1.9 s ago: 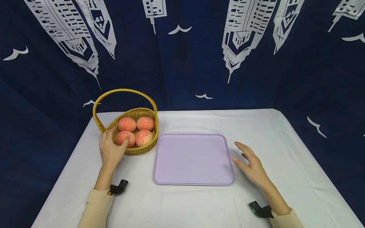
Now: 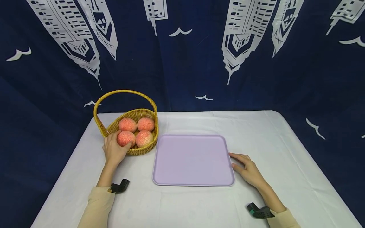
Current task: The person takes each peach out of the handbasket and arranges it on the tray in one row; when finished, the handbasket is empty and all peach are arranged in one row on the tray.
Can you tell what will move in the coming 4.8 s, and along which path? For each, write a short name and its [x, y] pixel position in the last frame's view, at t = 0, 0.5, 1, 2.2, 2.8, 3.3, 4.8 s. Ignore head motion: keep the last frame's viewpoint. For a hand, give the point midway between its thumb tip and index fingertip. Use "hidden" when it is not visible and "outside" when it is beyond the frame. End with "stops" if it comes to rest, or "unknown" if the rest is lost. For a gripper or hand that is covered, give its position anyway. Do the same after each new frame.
pink peach: [126, 139] [124, 136] [141, 134] [214, 149] [221, 152] stops
left hand: [130, 137] [128, 133] [147, 132] [221, 148] [228, 151] [228, 151] [147, 130]

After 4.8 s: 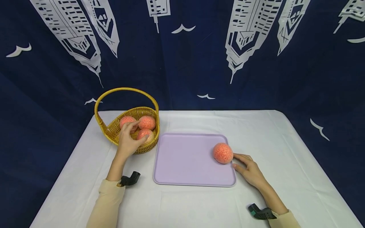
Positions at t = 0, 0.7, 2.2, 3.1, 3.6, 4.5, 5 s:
pink and yellow peach: [145, 136] [145, 137] [140, 132] [168, 135] [192, 145] [203, 151] [204, 151]
left hand: [148, 129] [150, 134] [144, 129] [173, 132] [199, 142] [210, 150] [211, 150]

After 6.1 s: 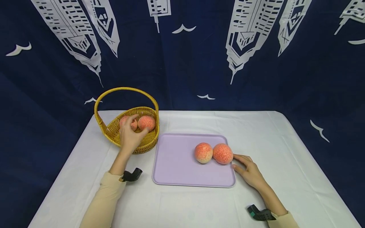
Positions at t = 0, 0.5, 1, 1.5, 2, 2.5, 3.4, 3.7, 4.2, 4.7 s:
pink peach: [128, 124] [129, 124] [128, 124] [128, 123] [130, 122] [156, 129] [182, 150] stops
left hand: [148, 122] [131, 119] [131, 120] [131, 121] [135, 120] [161, 128] [188, 150] [189, 150] [190, 150] [186, 145]

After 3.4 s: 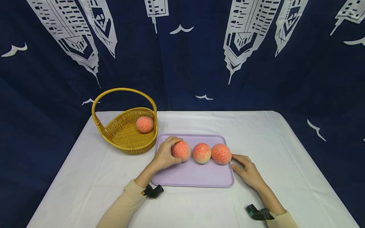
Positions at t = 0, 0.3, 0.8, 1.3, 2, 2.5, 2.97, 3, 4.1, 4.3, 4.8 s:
pink peach: [145, 124] [145, 124] [145, 124] [145, 124] [145, 124] [145, 124] [145, 124] [145, 124] [159, 145] [161, 150] [164, 152]
left hand: [187, 150] [187, 151] [188, 151] [184, 145] [145, 119] [148, 120] [148, 121] [148, 121] [162, 144] [164, 148] [167, 150]

